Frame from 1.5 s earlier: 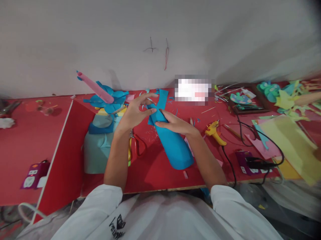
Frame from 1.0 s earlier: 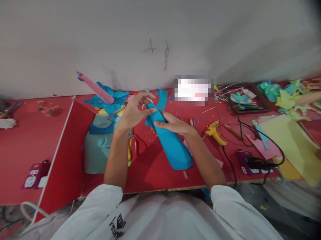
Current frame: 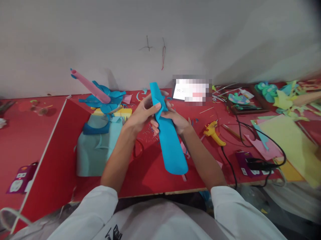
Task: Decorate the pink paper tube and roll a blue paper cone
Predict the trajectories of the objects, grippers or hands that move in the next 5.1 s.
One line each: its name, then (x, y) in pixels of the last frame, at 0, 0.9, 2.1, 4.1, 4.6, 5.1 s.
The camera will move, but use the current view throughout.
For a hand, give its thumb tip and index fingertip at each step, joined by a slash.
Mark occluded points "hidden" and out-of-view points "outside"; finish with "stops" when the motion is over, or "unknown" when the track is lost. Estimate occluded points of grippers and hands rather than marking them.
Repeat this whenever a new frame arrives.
blue paper cone: (167, 132) (157, 125) (156, 143) (164, 138) (157, 133) (156, 135)
left hand: (163, 106)/(168, 98) (129, 92)/(134, 102) (139, 110)/(142, 120) (140, 112)/(144, 118) (129, 109)/(132, 115) (126, 108)/(131, 113)
right hand: (157, 113)/(149, 112) (167, 112)/(158, 112) (164, 148)/(159, 131) unknown

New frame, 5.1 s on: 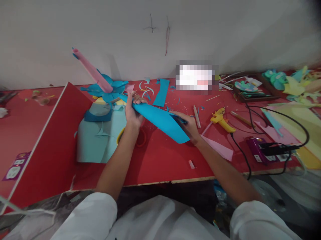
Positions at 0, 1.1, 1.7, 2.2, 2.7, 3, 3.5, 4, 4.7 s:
left hand: (128, 89)/(133, 94) (139, 92)/(141, 99) (133, 91)/(136, 97) (134, 93)/(136, 98) (139, 92)/(142, 99) (139, 91)/(142, 98) (144, 92)/(144, 100) unknown
right hand: (175, 119)/(169, 113) (178, 122)/(169, 113) (176, 121)/(169, 115) (177, 122)/(169, 115) (176, 124)/(169, 116) (175, 126)/(168, 117) (172, 129)/(162, 124) (173, 127)/(163, 122) (181, 122)/(169, 114)

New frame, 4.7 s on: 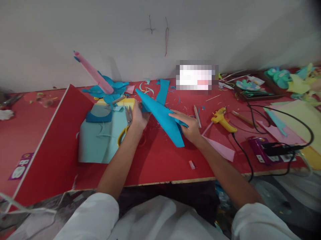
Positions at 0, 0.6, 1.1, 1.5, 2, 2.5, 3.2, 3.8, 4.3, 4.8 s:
blue paper cone: (161, 116) (164, 115) (152, 123) (158, 131) (165, 135) (168, 137) (151, 118) (152, 121) (155, 122) (155, 120)
left hand: (136, 98)/(145, 100) (141, 93)/(146, 95) (135, 93)/(141, 99) (153, 95)/(156, 105) (166, 100)/(165, 109) (171, 103)/(171, 111) (129, 92)/(133, 99) (131, 90)/(135, 99) (136, 93)/(136, 101) (144, 93)/(143, 101)
right hand: (181, 122)/(169, 115) (179, 118)/(172, 112) (170, 138)/(162, 125) (171, 119)/(164, 120) (165, 122)/(159, 121) (164, 124)/(161, 123) (179, 115)/(165, 109) (173, 127)/(162, 123) (173, 130)/(167, 118) (172, 129)/(164, 120)

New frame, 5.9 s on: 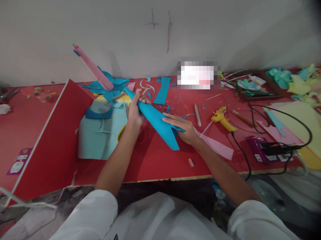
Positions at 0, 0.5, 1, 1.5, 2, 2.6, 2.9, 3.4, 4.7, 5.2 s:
blue paper cone: (155, 119) (154, 119) (152, 120) (153, 122) (157, 125) (152, 119) (154, 118) stops
left hand: (139, 89)/(140, 92) (139, 87)/(139, 94) (140, 89)/(136, 98) (141, 88)/(139, 94) (150, 91)/(150, 94) (134, 87)/(133, 94) (129, 85)/(129, 92) unknown
right hand: (173, 126)/(164, 119) (171, 127)/(161, 120) (172, 131)/(163, 120) (185, 121)/(171, 110) (167, 126)/(158, 113) (171, 124)/(162, 115) (172, 121)/(166, 112) (172, 121)/(165, 113) (173, 124)/(164, 115) (174, 124)/(163, 115)

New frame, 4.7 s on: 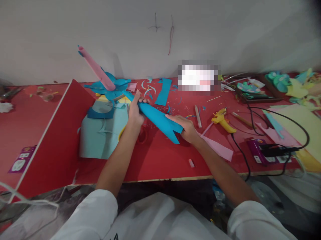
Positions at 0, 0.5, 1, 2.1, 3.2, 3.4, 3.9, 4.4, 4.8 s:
left hand: (141, 88)/(140, 96) (150, 91)/(148, 99) (156, 95)/(152, 101) (147, 92)/(145, 99) (139, 88)/(137, 98) (138, 89)/(138, 99) (137, 91)/(135, 101) (141, 90)/(140, 100) (137, 89)/(136, 100)

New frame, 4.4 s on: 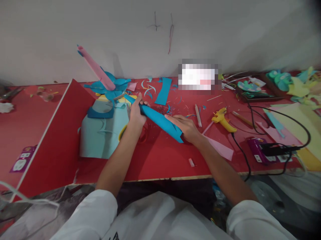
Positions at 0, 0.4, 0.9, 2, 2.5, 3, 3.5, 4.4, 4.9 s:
left hand: (141, 90)/(140, 100) (136, 89)/(135, 100) (129, 87)/(129, 96) (142, 90)/(141, 101) (147, 92)/(146, 102) (147, 91)/(146, 101) (151, 93)/(150, 103) (149, 92)/(148, 103) (138, 87)/(138, 99)

